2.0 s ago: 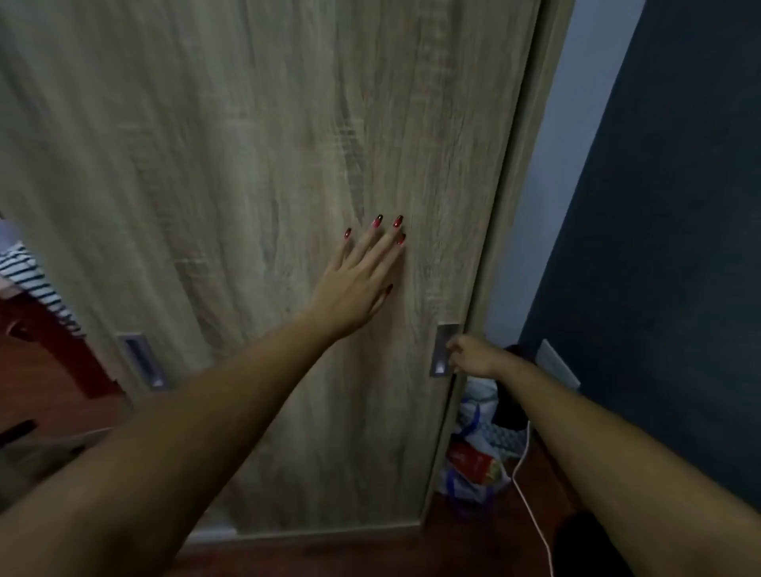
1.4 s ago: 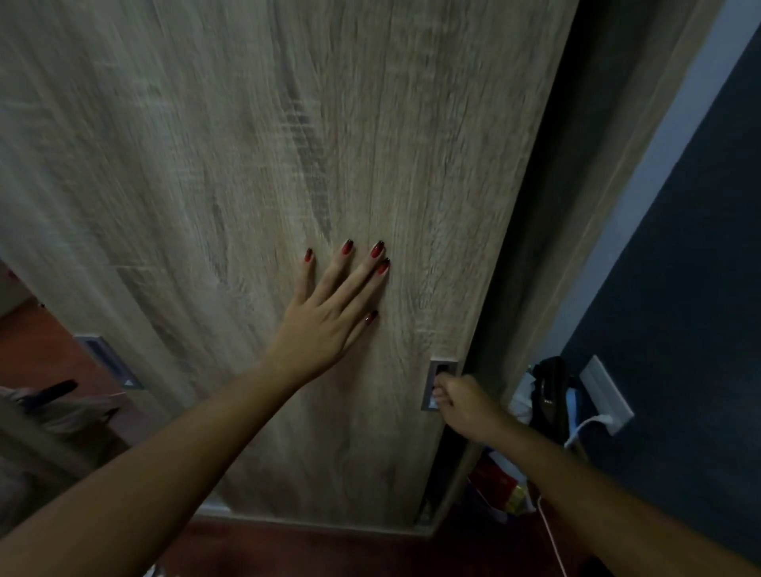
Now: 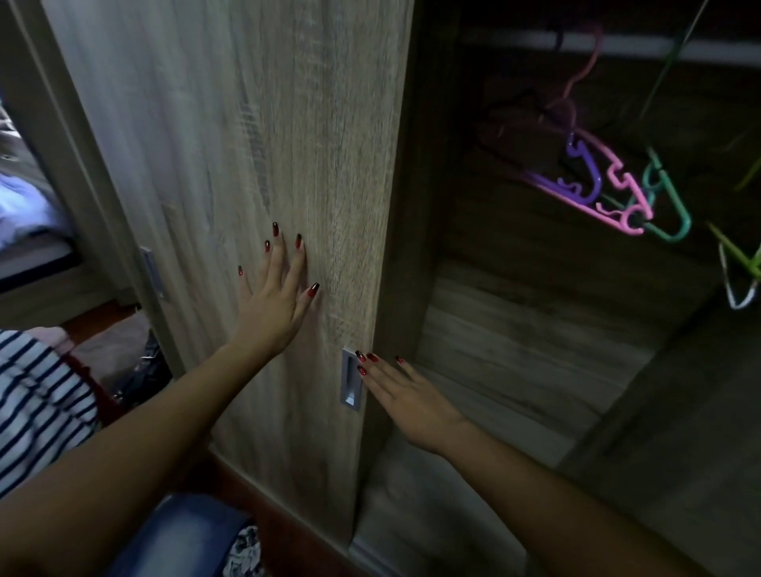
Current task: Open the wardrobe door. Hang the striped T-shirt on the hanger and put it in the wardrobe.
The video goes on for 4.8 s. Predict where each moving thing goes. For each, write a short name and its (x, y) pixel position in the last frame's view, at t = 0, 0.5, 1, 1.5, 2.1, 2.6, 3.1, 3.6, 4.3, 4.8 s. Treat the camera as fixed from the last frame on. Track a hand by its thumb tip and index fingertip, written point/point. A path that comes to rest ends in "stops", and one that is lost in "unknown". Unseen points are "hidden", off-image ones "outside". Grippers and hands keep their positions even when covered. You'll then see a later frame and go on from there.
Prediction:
wooden sliding wardrobe door: (244, 196) (228, 194) (240, 204) (237, 221) stops
striped white T-shirt: (38, 399) (38, 399) (38, 399) (38, 399) outside outside outside outside hidden (714, 538)
left hand: (314, 287)/(297, 242) (289, 277)/(271, 232) (283, 280)/(267, 238) (167, 345)/(152, 318) outside outside outside outside (197, 309)/(165, 258) (407, 263)/(427, 262)
right hand: (395, 399)/(363, 363) (365, 385)/(337, 352) (360, 387)/(330, 348) (291, 403)/(270, 368) outside outside outside outside (230, 145)/(217, 146) (611, 238)/(604, 233)

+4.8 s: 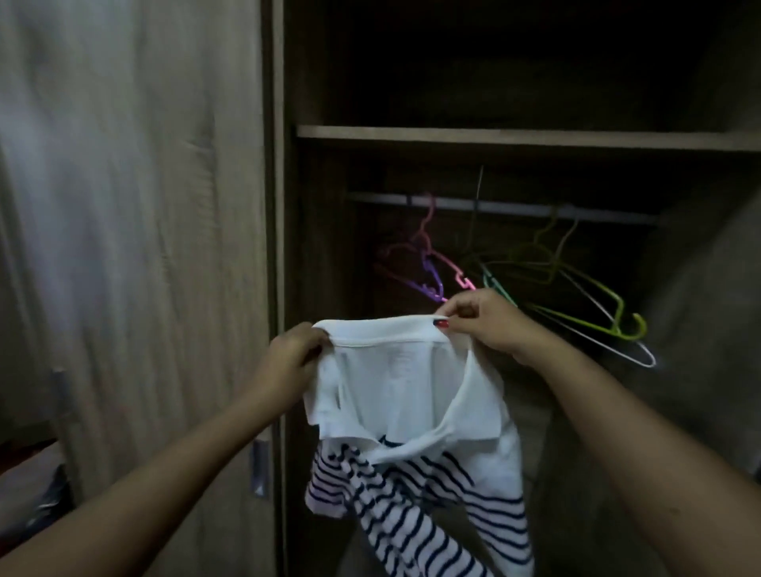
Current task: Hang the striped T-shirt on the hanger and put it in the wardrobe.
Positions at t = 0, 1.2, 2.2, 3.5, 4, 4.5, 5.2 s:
striped white T-shirt: (416, 464) (298, 393) (340, 446) (332, 469) (334, 457) (330, 448) (364, 447)
purple plastic hanger: (422, 274) (415, 277) (404, 402) (391, 362) (363, 340) (362, 338) (374, 340)
left hand: (311, 356)/(327, 354) (300, 275)/(314, 284) (357, 341)/(384, 319) (322, 333)/(303, 345) (299, 335)/(293, 339) (300, 329)/(292, 340) (313, 331)/(304, 347)
right hand: (438, 324)/(434, 322) (429, 296)/(426, 286) (454, 430)/(460, 446) (477, 437)/(481, 442) (440, 367)/(434, 373) (443, 348)/(447, 357) (449, 351)/(446, 352)

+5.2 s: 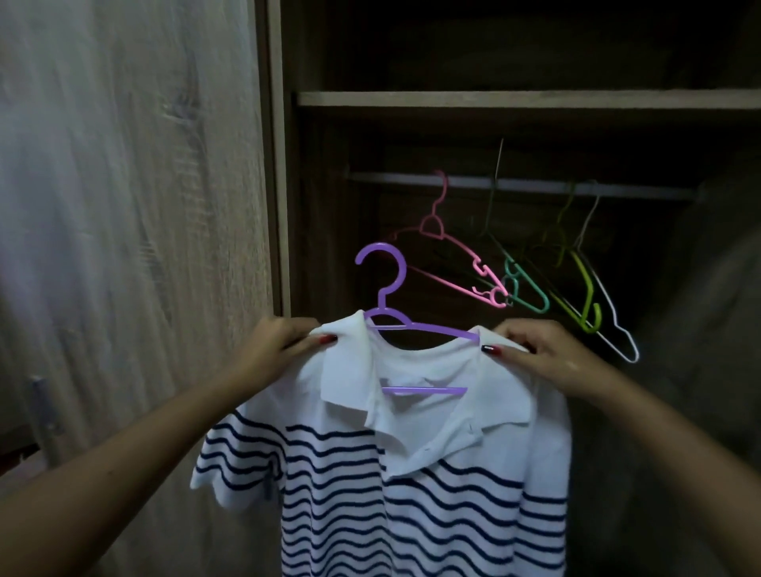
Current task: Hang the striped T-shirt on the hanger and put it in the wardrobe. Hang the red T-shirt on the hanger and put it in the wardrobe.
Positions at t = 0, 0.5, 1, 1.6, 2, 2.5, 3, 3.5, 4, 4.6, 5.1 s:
striped white T-shirt: (398, 464) (461, 449) (434, 369) (369, 375) (379, 293) stops
red polo T-shirt: hidden hidden hidden hidden outside outside outside outside (55, 532) (457, 431) (426, 426)
purple plastic hanger: (398, 339) (435, 311) (422, 226) (391, 211) hidden hidden hidden hidden hidden hidden hidden
left hand: (329, 332)/(317, 349) (341, 310)/(348, 308) (355, 277)/(357, 252) (320, 281)/(326, 259) (211, 319)/(229, 304) outside outside outside (26, 483)/(6, 490) (393, 415)/(400, 395) (352, 328)/(379, 288)
right hand: (488, 350)/(481, 350) (549, 320)/(531, 312) (465, 224)/(452, 234) (390, 263)/(399, 238) (276, 311)/(262, 297) outside outside outside (137, 399)/(123, 402) (429, 285)/(411, 292) (487, 276)/(491, 285)

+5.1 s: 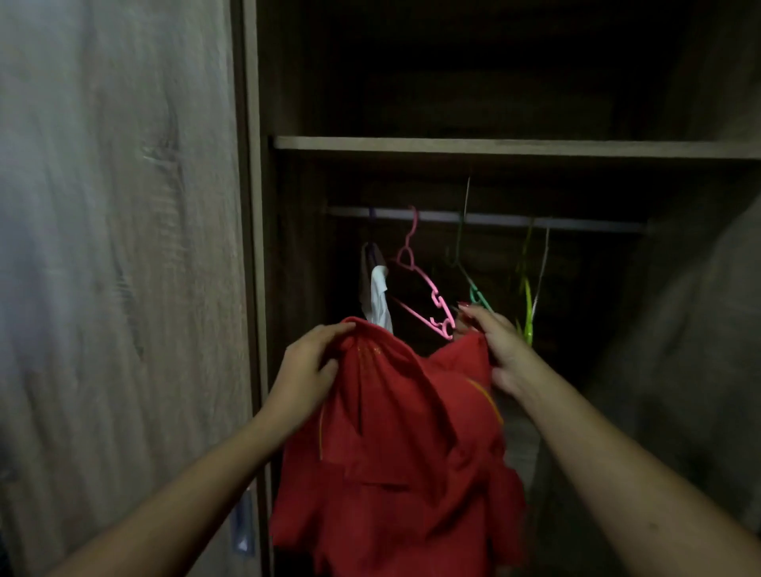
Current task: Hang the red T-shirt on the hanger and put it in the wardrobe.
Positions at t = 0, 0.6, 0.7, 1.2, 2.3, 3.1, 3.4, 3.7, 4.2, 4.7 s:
red polo T-shirt: (398, 458) (305, 440) (302, 441) (334, 455) (397, 517) (394, 540) (380, 538) (346, 532) (320, 529) (384, 518)
pink plastic hanger: (419, 285) (412, 278) (411, 278) (425, 373) (413, 411) (406, 412) (401, 414) (381, 428) (347, 403) (366, 388)
left hand: (326, 360)/(353, 319) (293, 327)/(330, 308) (283, 326)/(320, 307) (304, 332)/(343, 316) (287, 365)/(328, 363) (342, 417)/(323, 424) (332, 411)/(329, 399) (308, 418)/(317, 401) (274, 410)/(277, 406) (290, 389)/(300, 389)
right hand: (457, 306)/(460, 315) (433, 300)/(424, 288) (435, 295)/(425, 282) (437, 375)/(434, 377) (437, 388)/(447, 421) (418, 365)/(417, 394) (449, 413)/(442, 399) (459, 446)/(451, 444) (450, 404)/(443, 396) (470, 400)/(461, 412)

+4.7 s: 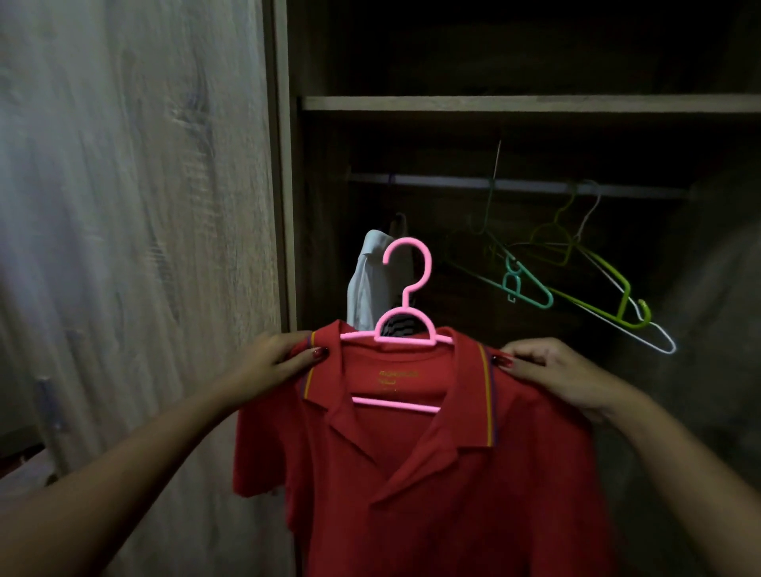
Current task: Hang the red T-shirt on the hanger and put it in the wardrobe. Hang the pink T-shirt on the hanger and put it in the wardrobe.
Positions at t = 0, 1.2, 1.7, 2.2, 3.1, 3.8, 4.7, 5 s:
red polo T-shirt: (416, 470) hidden hidden (493, 403) (416, 363) (453, 345) stops
pink plastic hanger: (398, 351) hidden hidden (445, 304) (415, 224) (418, 214) stops

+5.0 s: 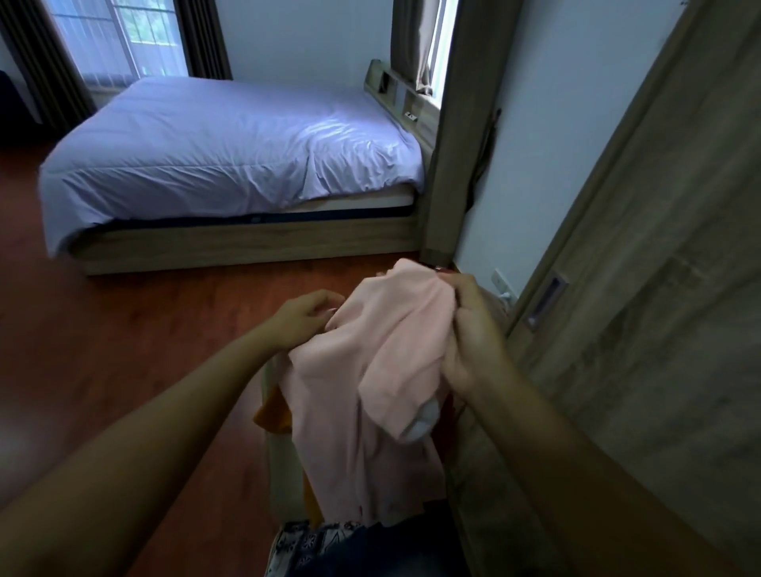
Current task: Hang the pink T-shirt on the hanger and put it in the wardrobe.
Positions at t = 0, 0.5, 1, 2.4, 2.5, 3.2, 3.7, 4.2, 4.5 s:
pink polo T-shirt: (369, 393) (403, 424) (367, 443) hidden hidden hidden hidden hidden hidden
left hand: (333, 313)/(343, 304) (356, 329)/(350, 337) (349, 359)/(340, 376) outside unknown
right hand: (427, 275)/(415, 282) (468, 363)/(456, 384) (447, 365)/(447, 368) unknown

